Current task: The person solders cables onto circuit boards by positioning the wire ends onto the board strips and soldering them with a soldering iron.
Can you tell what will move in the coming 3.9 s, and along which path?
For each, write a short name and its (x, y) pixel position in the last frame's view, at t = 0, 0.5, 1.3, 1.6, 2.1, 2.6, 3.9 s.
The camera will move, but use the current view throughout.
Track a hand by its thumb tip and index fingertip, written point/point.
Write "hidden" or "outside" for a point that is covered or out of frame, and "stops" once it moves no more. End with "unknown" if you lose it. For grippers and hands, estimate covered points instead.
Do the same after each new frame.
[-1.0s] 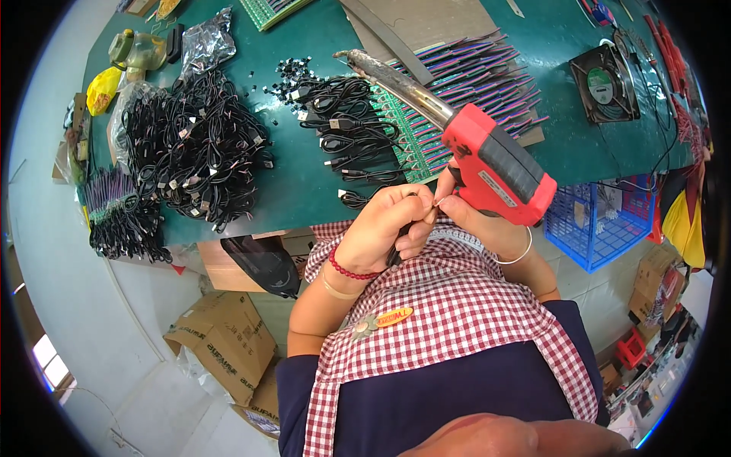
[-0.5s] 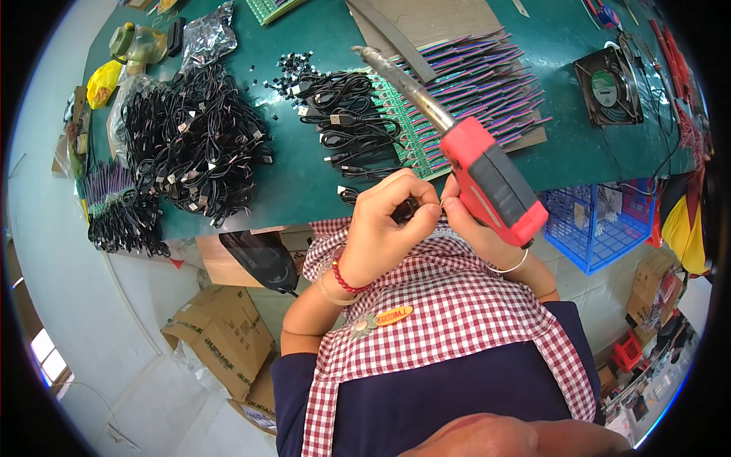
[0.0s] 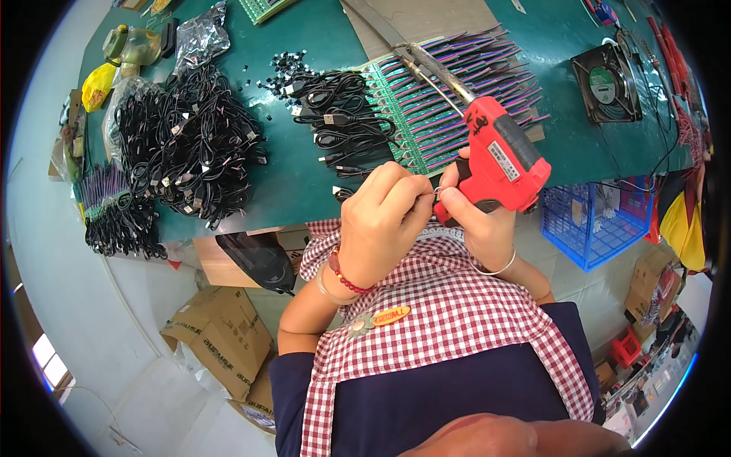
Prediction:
red soldering gun: (493, 139) (528, 151) (517, 225) (520, 229) (516, 229) (520, 230) (529, 227)
coiled black USB cable: (425, 199) (389, 162) hidden hidden hidden hidden hidden
left hand: (423, 196)/(422, 190) (411, 182)/(407, 177) (404, 168)/(399, 167) stops
right hand: (445, 197)/(460, 151) (488, 196)/(496, 157) (499, 257)/(499, 244) (500, 260)/(501, 248) (497, 261)/(499, 250) (500, 261)/(501, 252) (506, 260)/(506, 249)

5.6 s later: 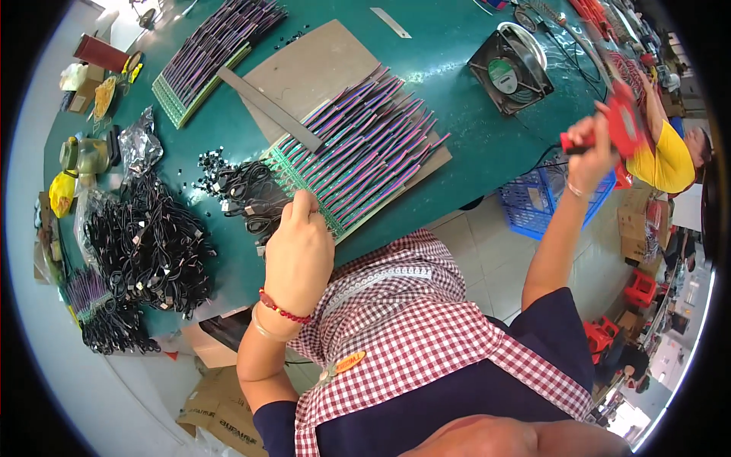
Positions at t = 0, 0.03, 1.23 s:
red soldering gun: (619, 117) (607, 98) (463, 236)
right hand: (598, 120)/(592, 107) (584, 104)/(578, 97) (458, 272)/(455, 258)

